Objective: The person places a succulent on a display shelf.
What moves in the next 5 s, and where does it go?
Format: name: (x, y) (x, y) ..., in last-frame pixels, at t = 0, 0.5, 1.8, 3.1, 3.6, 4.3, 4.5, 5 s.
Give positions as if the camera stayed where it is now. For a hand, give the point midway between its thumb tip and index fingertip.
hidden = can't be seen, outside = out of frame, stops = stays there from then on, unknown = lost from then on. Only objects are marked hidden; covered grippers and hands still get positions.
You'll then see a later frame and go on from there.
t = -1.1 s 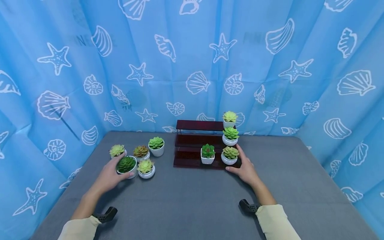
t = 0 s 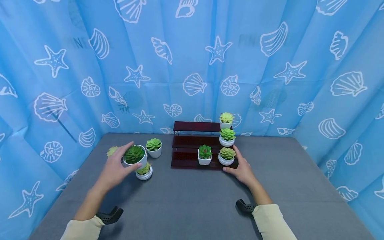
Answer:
dark green succulent in round white pot: (134, 157) (155, 155) (182, 155) stops
left hand: (141, 153) (162, 151) (186, 150) (178, 156) (162, 161) (142, 168) (143, 169) (146, 172)

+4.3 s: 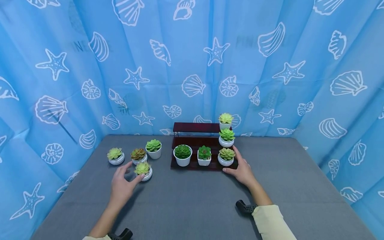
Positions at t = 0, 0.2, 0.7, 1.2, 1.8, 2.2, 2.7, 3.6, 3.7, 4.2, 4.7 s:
pale green succulent in squat white pot: (143, 171) (143, 171) (144, 171) (146, 171) (152, 156) (159, 146) (167, 139) (176, 138) (176, 137) (183, 137) (190, 137)
left hand: (141, 169) (142, 170) (146, 173) (148, 170) (154, 156) (162, 147) (171, 139) (177, 137) (177, 138) (182, 138) (189, 139)

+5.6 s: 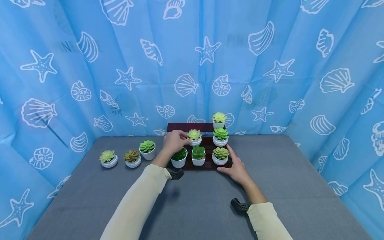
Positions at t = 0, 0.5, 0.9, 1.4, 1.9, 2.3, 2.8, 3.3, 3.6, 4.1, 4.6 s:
left hand: (193, 139) (195, 139) (188, 139) (174, 138) (157, 148) (148, 160) (139, 167) (131, 166) (131, 163) (136, 159) (137, 159)

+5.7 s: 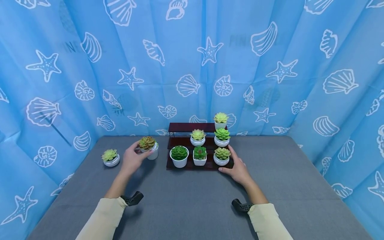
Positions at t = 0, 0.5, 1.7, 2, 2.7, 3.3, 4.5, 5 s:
brownish succulent in squat white pot: (148, 145) (160, 142) (174, 137) (176, 137) stops
left hand: (151, 145) (164, 142) (174, 139) (175, 139) (174, 141) (159, 150) (148, 151) (152, 149)

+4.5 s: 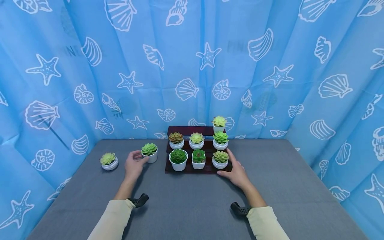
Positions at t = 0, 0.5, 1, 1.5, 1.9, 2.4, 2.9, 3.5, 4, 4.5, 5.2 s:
bright green succulent in tapered white pot: (150, 152) (151, 151) (153, 151) (153, 150) (152, 146) hidden hidden (164, 124) (169, 123) (173, 123) (184, 122)
left hand: (147, 154) (151, 152) (155, 150) (155, 149) (154, 145) unknown

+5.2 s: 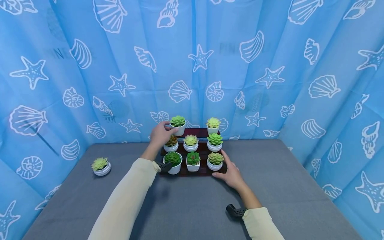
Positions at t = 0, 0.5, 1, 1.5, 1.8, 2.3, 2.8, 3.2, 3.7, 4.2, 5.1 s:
bright green succulent in tapered white pot: (178, 125) (186, 125) (191, 124) stops
left hand: (177, 125) (185, 126) (189, 127) (187, 127) (184, 132) (173, 145) (155, 159) (140, 166) (124, 173) (106, 177) (99, 167)

